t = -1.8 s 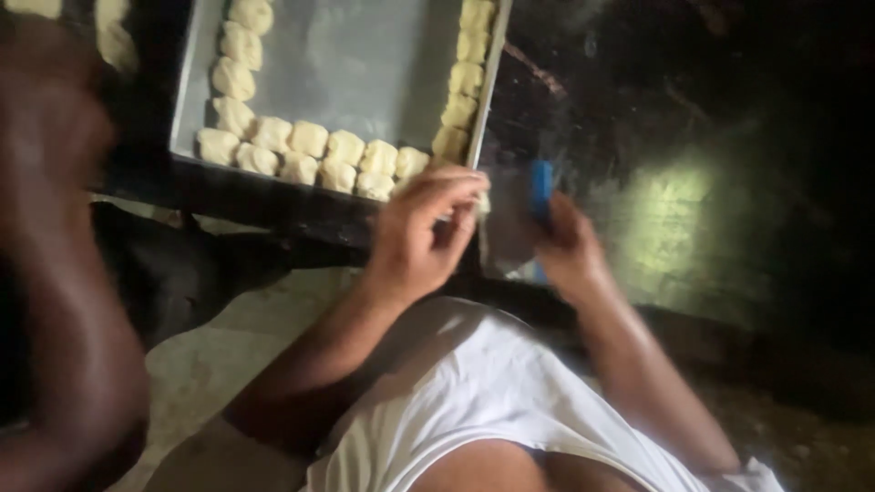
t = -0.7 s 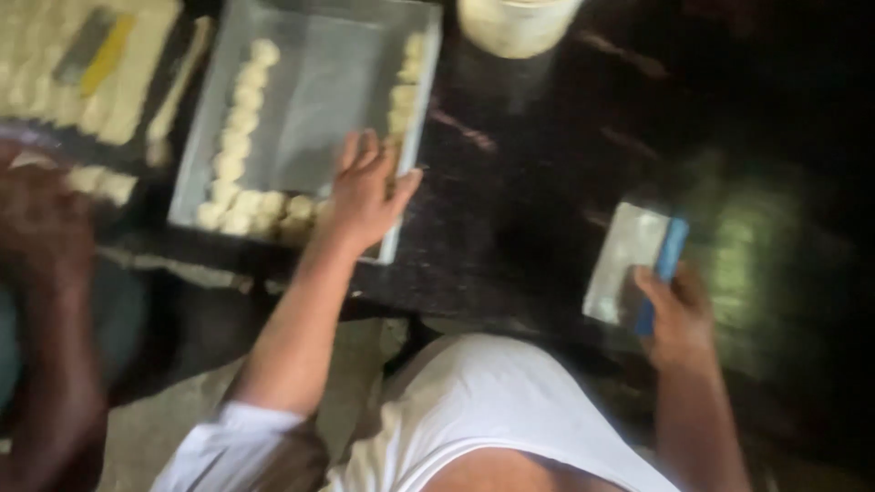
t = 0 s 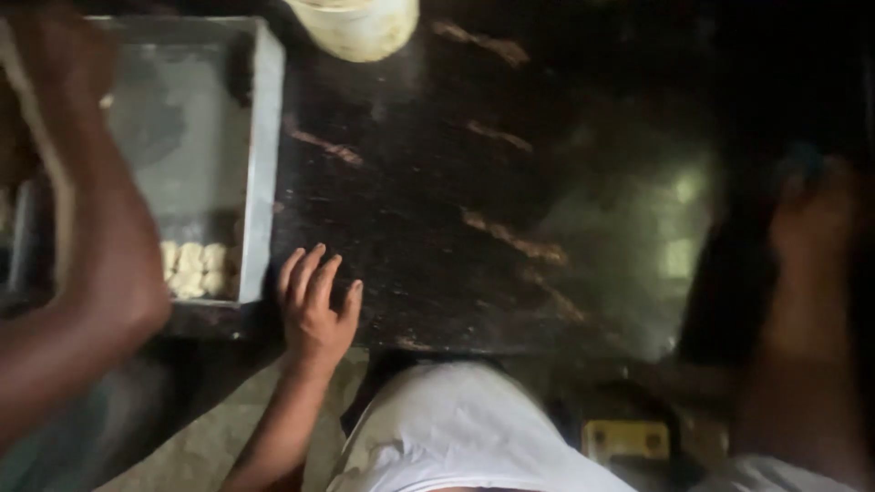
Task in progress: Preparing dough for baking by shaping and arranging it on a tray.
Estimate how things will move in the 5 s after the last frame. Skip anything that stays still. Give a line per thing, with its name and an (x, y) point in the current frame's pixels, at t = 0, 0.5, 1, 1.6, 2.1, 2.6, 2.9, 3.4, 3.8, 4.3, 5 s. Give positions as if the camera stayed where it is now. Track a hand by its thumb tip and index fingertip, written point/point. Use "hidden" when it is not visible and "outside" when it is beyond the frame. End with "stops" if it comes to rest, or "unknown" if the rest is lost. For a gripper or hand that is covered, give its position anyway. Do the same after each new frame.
dough scraper with blue handle: (798, 171) hidden hidden hidden hidden hidden hidden (782, 177) stops
white plastic tub: (358, 22) outside (577, 31) (717, 35) outside outside stops
left hand: (357, 282)/(337, 257) (368, 284)/(338, 255) (372, 268)/(344, 243) (367, 262)/(343, 240) (366, 264)/(343, 241) (365, 267)/(343, 244) (362, 270)/(339, 243) (363, 288)/(317, 247) (361, 284)/(320, 243) (361, 292)/(324, 249) (360, 289)/(340, 260)
right hand: (795, 187)/(821, 170) (399, 16)/outside (568, 18)/(579, 10) (763, 49)/(759, 53) outside (526, 206)/(537, 156) (476, 76)/(493, 24) (557, 181)/(571, 145) (476, 205)/(477, 153) (674, 292)/(712, 280) (522, 192)/(539, 194)

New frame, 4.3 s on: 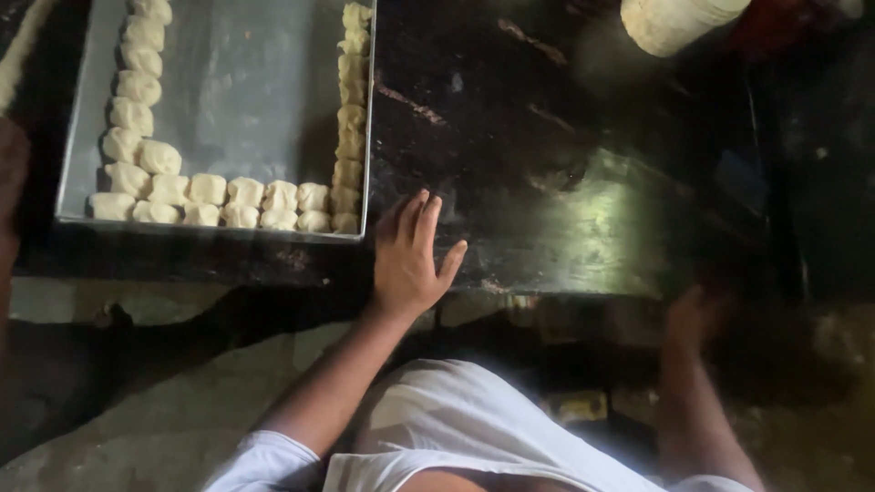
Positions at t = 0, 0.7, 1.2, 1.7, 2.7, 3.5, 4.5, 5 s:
dough scraper with blue handle: (742, 182) (742, 182) (742, 182) (752, 185) (433, 39) (708, 240) (413, 266) (704, 277)
left hand: (462, 242)/(433, 195) (450, 242)/(437, 211) (448, 238)/(435, 211) (447, 237)/(438, 212) (462, 240)/(453, 217) (386, 263)/(386, 242) (347, 313)/(342, 294) (355, 270)/(347, 242)
right hand: (659, 272)/(689, 261) (568, 176)/(569, 184) (571, 197)/(571, 194) (736, 211)/(768, 182) (437, 38)/(452, 8) (691, 239)/(698, 240) (422, 256)/(416, 224) (687, 283)/(701, 251)

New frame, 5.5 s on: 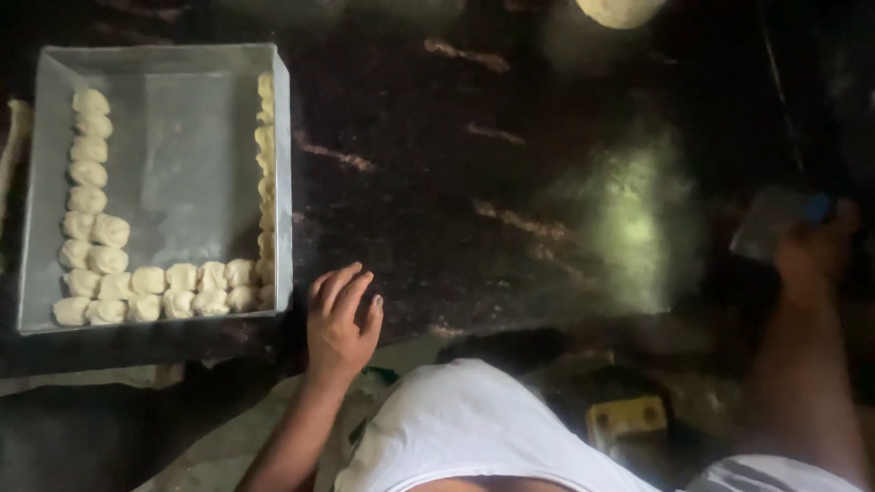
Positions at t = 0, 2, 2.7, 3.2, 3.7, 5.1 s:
left hand: (376, 296)/(367, 274) (395, 279)/(369, 254) (392, 279)/(368, 255) (389, 281)/(364, 257) (390, 280)/(365, 258) (395, 290)/(369, 270)
right hand: (763, 215)/(809, 188) outside outside (592, 63)/(600, 40) (498, 95)/(516, 49) (501, 6)/outside

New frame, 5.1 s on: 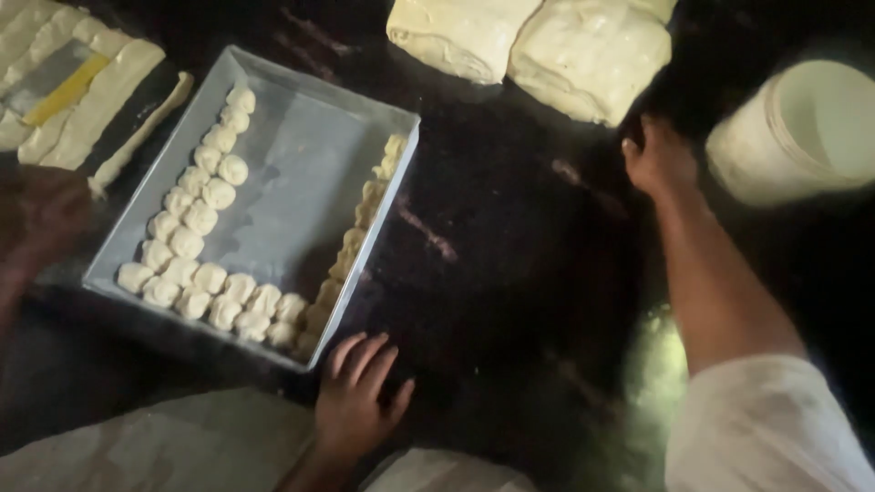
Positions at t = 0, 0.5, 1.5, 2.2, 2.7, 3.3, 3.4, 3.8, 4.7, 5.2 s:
large slab of dough: (591, 57) (604, 42) (596, 283) (617, 275) (623, 270) (579, 284) (582, 285) (623, 276) (613, 274) (617, 282)
left hand: (408, 380)/(392, 348) (433, 392)/(418, 351) (418, 375)/(402, 340) (417, 366)/(403, 341) (421, 374)/(408, 349) (422, 376)/(414, 352) (422, 380)/(413, 356) (422, 381)/(410, 359) (425, 386)/(414, 368) (425, 384)/(420, 361)
right hand: (627, 139)/(643, 115) (637, 60)/(616, 51) (647, 261)/(655, 225) (652, 213)/(666, 183) (581, 228)/(585, 197) (540, 188)/(560, 158) (592, 170)/(590, 156) (666, 247)/(689, 230) (628, 350)/(634, 347) outside

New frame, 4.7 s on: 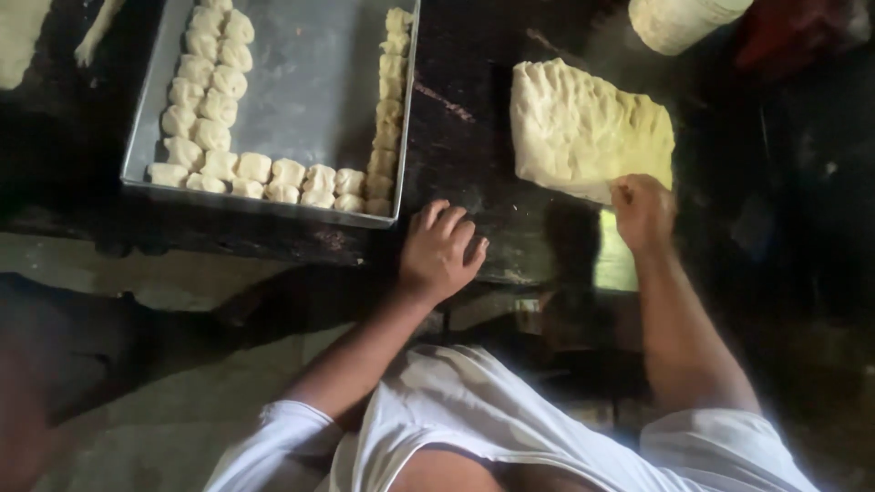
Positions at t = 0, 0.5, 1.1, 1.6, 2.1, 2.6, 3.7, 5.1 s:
large slab of dough: (592, 133) (592, 142) (592, 142) (592, 142) (592, 142) (617, 143) (605, 172) (613, 174)
left hand: (483, 241)/(468, 230) (482, 241)/(469, 224) (481, 233)/(471, 215) (488, 239)/(477, 215) (489, 242)/(475, 217) (498, 240)/(482, 215) (543, 254)/(539, 216) (569, 156)/(574, 112)
right hand: (612, 191)/(616, 188) (598, 335)/(598, 323) (726, 294)/(723, 283) (714, 144)/(749, 104) (632, 98)/(629, 106) (588, 73)/(605, 34) (583, 161)/(593, 140) (625, 167)/(647, 129)

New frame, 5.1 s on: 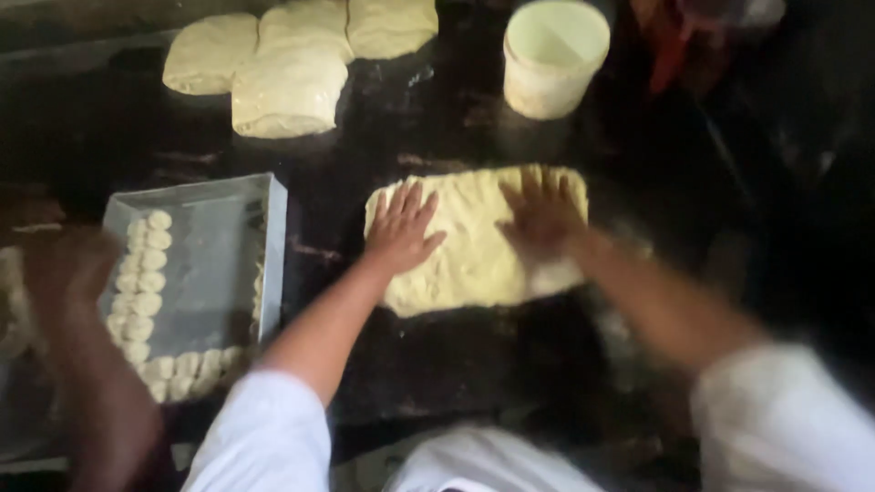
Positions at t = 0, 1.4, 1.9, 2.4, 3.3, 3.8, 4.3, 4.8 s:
large slab of dough: (476, 238) (490, 232) (499, 228) (490, 223) (475, 230) (477, 220) (469, 238) (472, 228)
left hand: (439, 234)/(430, 194) (471, 259)/(454, 268) (353, 274)/(359, 259) (291, 267)/(303, 248) (289, 249)/(299, 226) (352, 234)/(354, 215) (470, 227)/(463, 193) (478, 304)/(470, 264)
right hand: (493, 223)/(503, 178) (514, 259)/(503, 245) (402, 330)/(383, 281) (431, 202)/(437, 172) (420, 182)/(426, 150) (482, 222)/(465, 170) (519, 178)/(519, 161) (509, 309)/(508, 257)

